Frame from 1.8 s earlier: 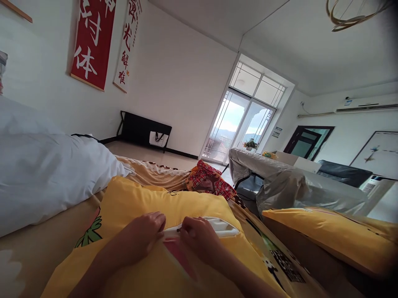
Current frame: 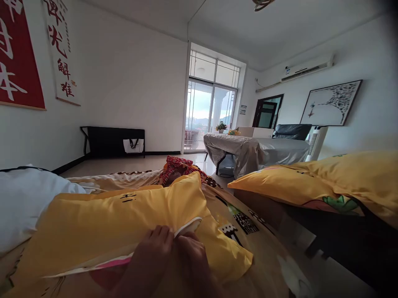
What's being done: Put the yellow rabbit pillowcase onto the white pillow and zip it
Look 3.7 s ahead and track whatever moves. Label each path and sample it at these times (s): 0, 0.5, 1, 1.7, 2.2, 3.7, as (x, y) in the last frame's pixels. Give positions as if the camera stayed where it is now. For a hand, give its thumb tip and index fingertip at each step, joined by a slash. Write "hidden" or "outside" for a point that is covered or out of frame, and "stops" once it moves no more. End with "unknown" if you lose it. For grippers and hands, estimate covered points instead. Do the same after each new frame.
pillow in yellow rabbit pillowcase: (127, 240) (119, 259) (118, 261) (119, 259) (120, 259) (138, 250)
left hand: (160, 243)/(169, 239) (164, 254)/(170, 259) (169, 264)/(171, 269) (173, 286)/(176, 297) (174, 285)/(179, 297) unknown
right hand: (181, 246)/(180, 260) (194, 249)/(189, 254) (203, 246)/(200, 249) (217, 238)/(220, 249) (224, 230)/(228, 241) (196, 210)/(193, 209)

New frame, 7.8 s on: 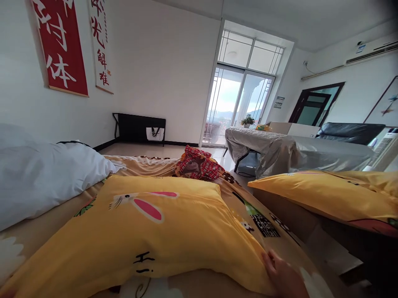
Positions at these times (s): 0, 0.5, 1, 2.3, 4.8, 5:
pillow in yellow rabbit pillowcase: (152, 228) (154, 229) (157, 231) (158, 230) hidden (162, 216)

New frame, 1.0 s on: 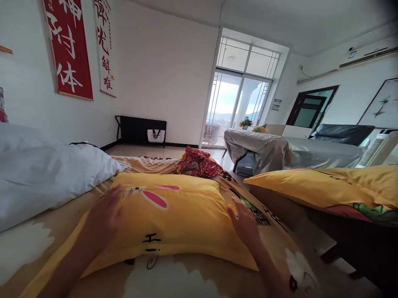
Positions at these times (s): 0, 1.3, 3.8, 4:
pillow in yellow rabbit pillowcase: (165, 215) (163, 221) hidden (168, 205)
right hand: (231, 209)/(231, 202) (220, 214)/(224, 208) unknown

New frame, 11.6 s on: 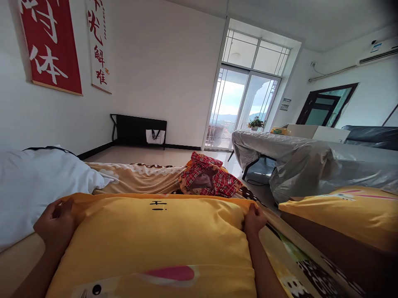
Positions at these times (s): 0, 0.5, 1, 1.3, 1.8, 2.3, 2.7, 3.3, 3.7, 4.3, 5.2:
left hand: (73, 201)/(68, 197) (73, 201)/(67, 198) (73, 201)/(66, 198) (74, 201)/(67, 198) (74, 201)/(68, 198) (75, 201)/(69, 198) (84, 193)/(77, 176) (155, 228)/(160, 213) (156, 229)/(161, 214) unknown
right hand: (252, 202)/(250, 204) (253, 203)/(250, 204) (252, 203)/(249, 205) (252, 203)/(250, 205) (252, 202)/(249, 205) (252, 202)/(250, 204) (253, 195)/(254, 192) (184, 219)/(181, 207) stops

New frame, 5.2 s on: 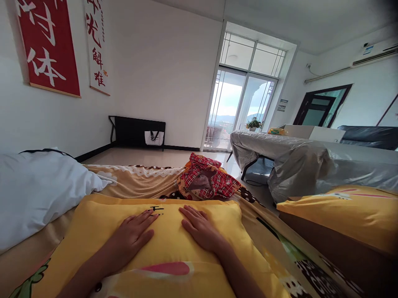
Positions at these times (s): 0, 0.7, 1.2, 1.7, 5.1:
left hand: (153, 231)/(159, 216) (110, 222)/(115, 220) (104, 225)/(113, 221) (148, 220)/(152, 209) unknown

